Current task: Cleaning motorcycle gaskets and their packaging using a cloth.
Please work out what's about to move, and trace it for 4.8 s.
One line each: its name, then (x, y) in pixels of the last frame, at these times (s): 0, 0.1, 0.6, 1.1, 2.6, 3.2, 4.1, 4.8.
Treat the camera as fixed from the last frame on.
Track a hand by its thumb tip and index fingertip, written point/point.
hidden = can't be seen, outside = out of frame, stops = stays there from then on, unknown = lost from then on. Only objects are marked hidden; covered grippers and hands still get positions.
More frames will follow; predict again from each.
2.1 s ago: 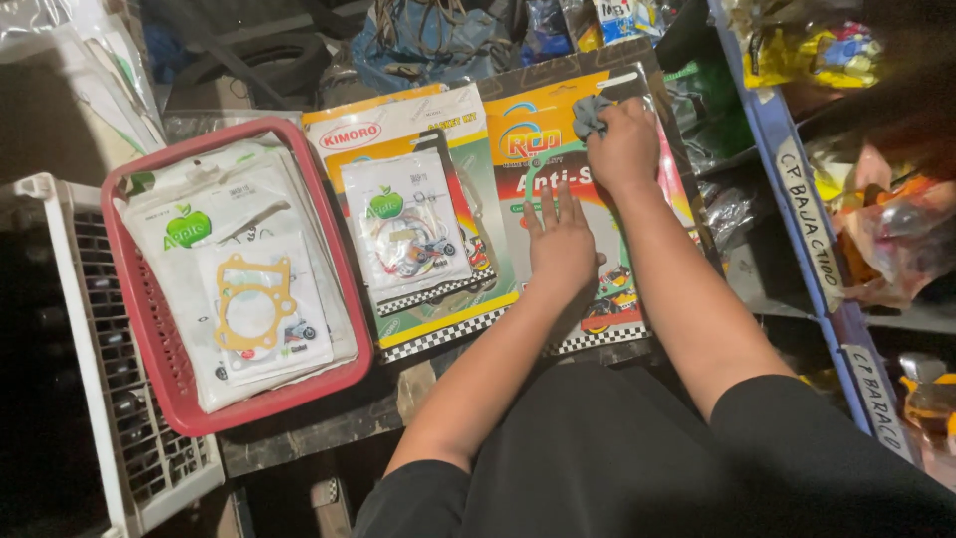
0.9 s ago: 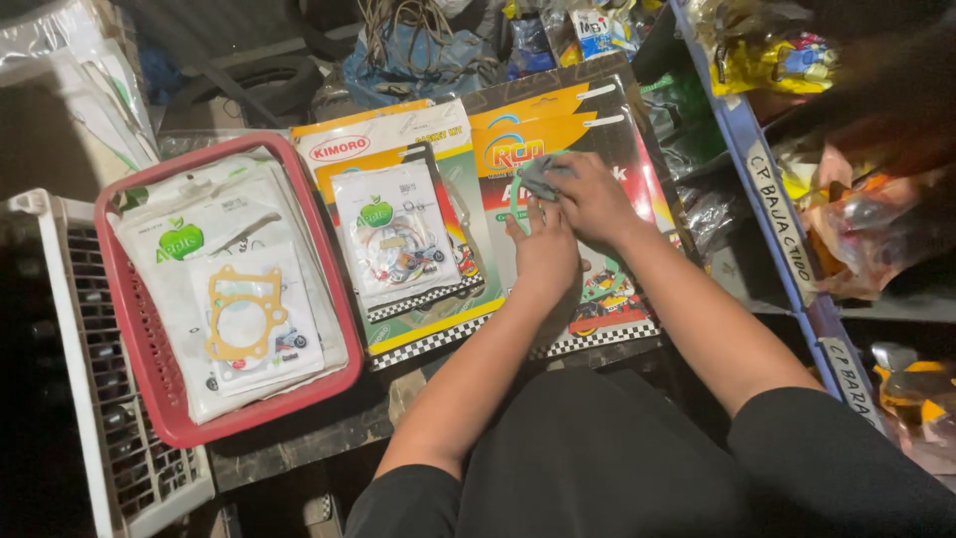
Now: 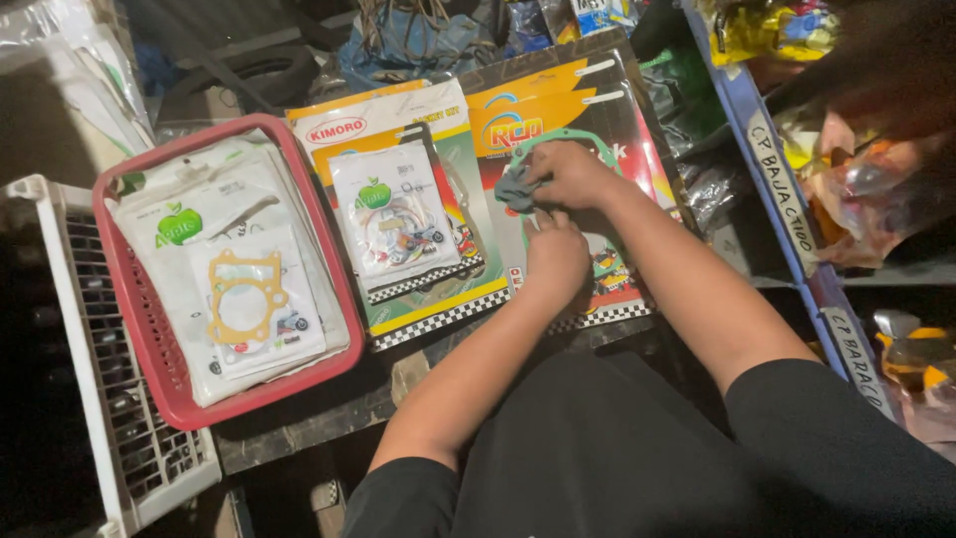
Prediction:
blue-grey cloth: (517, 187) (549, 175) (588, 195) (594, 161) (597, 172) (589, 134) (563, 192) (562, 174)
left hand: (577, 241)/(561, 223) (577, 244)/(563, 226) (579, 247)/(566, 227) (577, 250)/(567, 230) (582, 251)/(571, 232) (586, 254)/(570, 228) (587, 248)/(574, 231) (591, 258)/(570, 234)
right hand: (534, 195)/(526, 186) (556, 183)/(560, 173) (596, 204)/(595, 194) (601, 171)/(605, 166) (601, 188)/(605, 175) (591, 146)/(596, 133) (571, 204)/(573, 198) (572, 186)/(569, 181)

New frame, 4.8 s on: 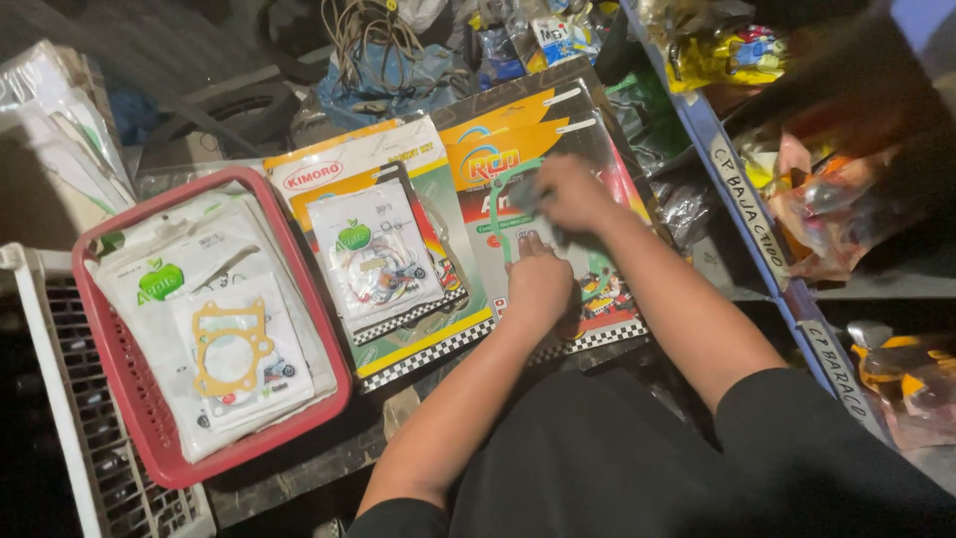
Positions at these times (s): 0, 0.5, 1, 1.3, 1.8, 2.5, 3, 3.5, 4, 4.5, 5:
blue-grey cloth: (530, 194) (586, 210) (582, 214) (572, 191) (483, 202) (398, 228) (397, 238) (419, 225) (580, 197) (605, 197) (610, 185)
Anti-Stick green gasket package: (551, 239) (551, 239) (550, 240) (537, 226) (449, 233) (385, 254) (381, 249) stops
left hand: (566, 275)/(543, 252) (557, 262)/(525, 236) (558, 240)/(519, 230) (551, 222)/(507, 214) (454, 232)/(413, 227) (380, 258)/(338, 246) (378, 259)/(341, 243) (412, 253)/(372, 227) (575, 222)/(552, 199) (602, 232)/(580, 201) (607, 238)/(589, 188)
right hand: (541, 205)/(538, 201) (592, 227)/(599, 213) (586, 226)/(593, 215) (581, 206)/(586, 195) (491, 211)/(496, 197) (411, 238)/(412, 226) (408, 247)/(410, 232) (430, 235)/(427, 227) (581, 213)/(590, 198) (606, 216)/(615, 202) (611, 203)/(624, 191)

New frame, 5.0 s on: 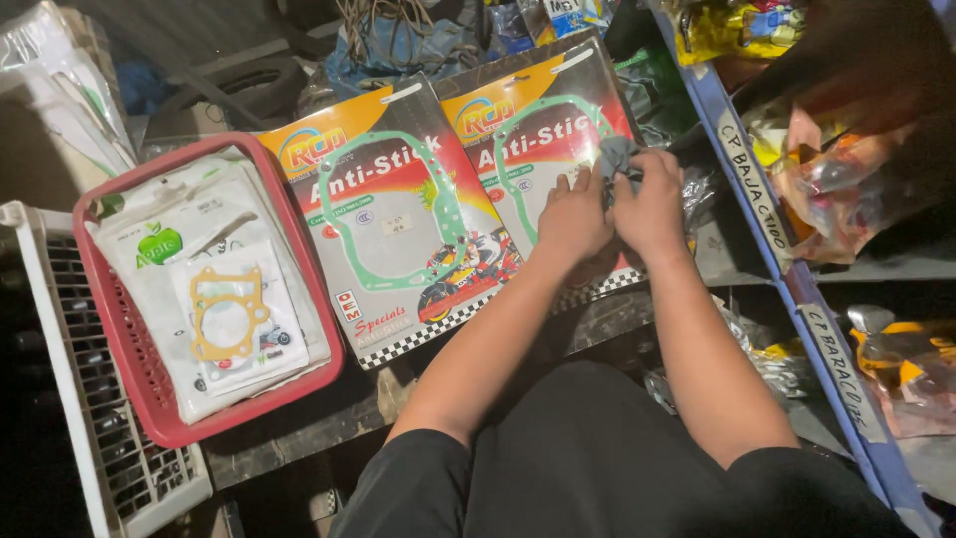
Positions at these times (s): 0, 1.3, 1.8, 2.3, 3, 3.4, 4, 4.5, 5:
blue-grey cloth: (617, 160) (635, 104) (605, 158) (530, 207) (516, 128) (476, 144) (489, 112) (489, 119) (493, 103)
Anti-Stick green gasket package: (556, 173) (578, 116) (523, 186) (498, 215) stops
left hand: (611, 215)/(595, 163) (636, 187)/(599, 109) (591, 201)/(556, 154) (527, 229)/(500, 189) (516, 245)/(478, 184) (518, 246)/(478, 184) (513, 241)/(471, 177) stops
right hand: (616, 179)/(630, 166) (649, 131)/(652, 109) (613, 164)/(622, 150) (527, 229)/(537, 211) (514, 160)/(525, 136) (507, 172)/(483, 131) (500, 124)/(495, 111) (500, 154)/(501, 96) (496, 126)/(504, 107)

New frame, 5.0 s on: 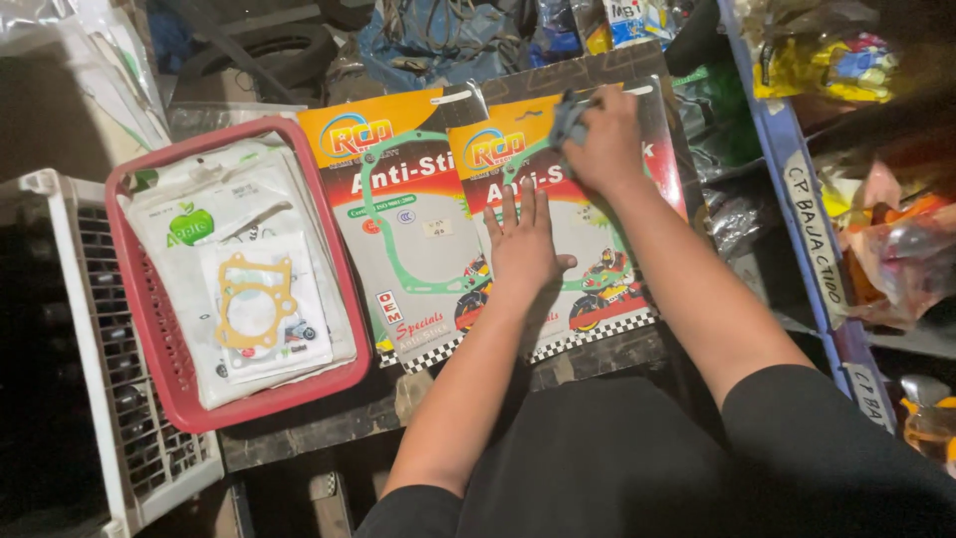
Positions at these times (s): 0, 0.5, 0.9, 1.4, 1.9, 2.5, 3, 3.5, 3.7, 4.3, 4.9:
blue-grey cloth: (571, 121) (582, 112) (590, 134) (526, 156) (563, 119) (568, 161) (502, 171) (501, 139) (588, 132) (577, 207) (584, 246)
left hand: (573, 260)/(539, 192) (572, 257)/(537, 189) (569, 260)/(537, 192) (574, 262)/(540, 195) (568, 268)/(536, 197) (556, 250)/(545, 215) (572, 277)/(557, 242) (572, 284)/(555, 240) (581, 297)/(550, 228) (527, 215)/(531, 220) (528, 208)/(536, 185)
right hand: (570, 144)/(581, 126) (584, 142)/(587, 116) (590, 162)/(593, 141) (540, 179)/(532, 157) (561, 142)/(568, 121) (581, 178)/(578, 155) (511, 187)/(512, 173) (510, 164)/(504, 150) (588, 158)/(590, 151) (581, 227)/(585, 222) (591, 263)/(591, 256)

